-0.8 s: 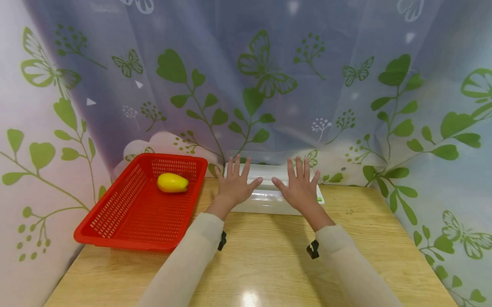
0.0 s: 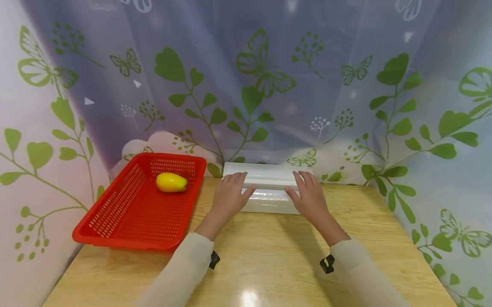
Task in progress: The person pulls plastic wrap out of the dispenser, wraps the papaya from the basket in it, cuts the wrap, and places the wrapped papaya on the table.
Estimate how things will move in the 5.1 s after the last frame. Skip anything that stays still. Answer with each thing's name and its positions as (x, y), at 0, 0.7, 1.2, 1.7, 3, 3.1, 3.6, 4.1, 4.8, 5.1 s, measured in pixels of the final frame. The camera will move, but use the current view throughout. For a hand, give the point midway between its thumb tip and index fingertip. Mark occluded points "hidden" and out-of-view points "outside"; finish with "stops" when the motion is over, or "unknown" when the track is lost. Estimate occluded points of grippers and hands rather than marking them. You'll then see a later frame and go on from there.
clear plastic wrap sheet: (269, 199) (269, 199) (269, 199) (269, 199) (269, 201) (269, 201) (270, 199) (271, 195) (271, 192) (271, 188)
left hand: (251, 178) (240, 194) (234, 200) (230, 201) (227, 200) (227, 199) (230, 198) (230, 191) (229, 184) (229, 179)
right hand: (288, 179) (301, 198) (310, 206) (312, 206) (308, 205) (309, 205) (311, 202) (311, 195) (313, 189) (314, 185)

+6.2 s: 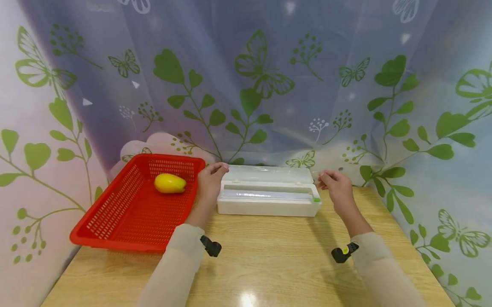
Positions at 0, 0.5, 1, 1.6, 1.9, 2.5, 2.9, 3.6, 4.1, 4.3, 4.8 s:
clear plastic wrap sheet: (271, 182) (270, 178) (271, 175) (272, 171) (271, 169) (270, 165) (272, 162) (272, 158) (271, 166) (272, 172) (270, 193)
left hand: (228, 165) (228, 158) (228, 153) (226, 145) (224, 141) (223, 135) (224, 128) (222, 121) (217, 137) (213, 152) (207, 188)
right hand: (316, 172) (318, 165) (320, 160) (322, 153) (322, 150) (324, 143) (327, 137) (331, 131) (337, 145) (340, 158) (348, 191)

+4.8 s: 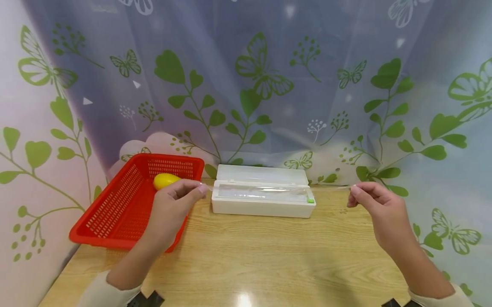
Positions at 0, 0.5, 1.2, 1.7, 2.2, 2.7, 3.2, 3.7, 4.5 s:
clear plastic wrap sheet: (270, 192) (269, 218) (264, 242) (265, 253) stops
left hand: (208, 186) (204, 231) (204, 268) (206, 285) (208, 293) (208, 289) (210, 283) stops
right hand: (345, 190) (345, 229) (327, 269) unknown

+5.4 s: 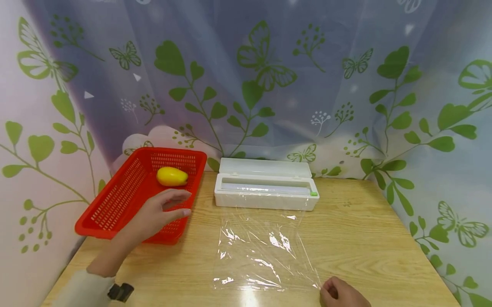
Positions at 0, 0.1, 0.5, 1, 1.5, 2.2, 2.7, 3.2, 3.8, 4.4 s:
left hand: (194, 201) (191, 195) (184, 176) (182, 159) (181, 159) (176, 161) (173, 166) (175, 166) (180, 169) (182, 171)

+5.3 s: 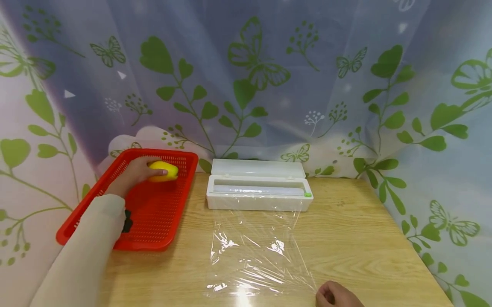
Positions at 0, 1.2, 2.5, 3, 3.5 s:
yellow papaya: (162, 171) (184, 166) (254, 230) (258, 235) (259, 235)
left hand: (170, 166) (191, 160) (255, 219) (260, 223) (260, 222)

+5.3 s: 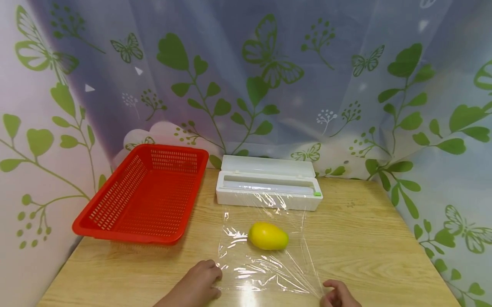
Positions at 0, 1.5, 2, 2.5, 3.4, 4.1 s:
yellow papaya: (268, 236) (268, 236) (268, 236) (268, 236) (268, 236) (267, 225)
clear plastic wrap sheet: (266, 250) (267, 237) (269, 230) (269, 225) (269, 220) (266, 217)
left hand: (220, 282) (219, 249) (224, 233) (229, 216) (229, 202) (226, 203)

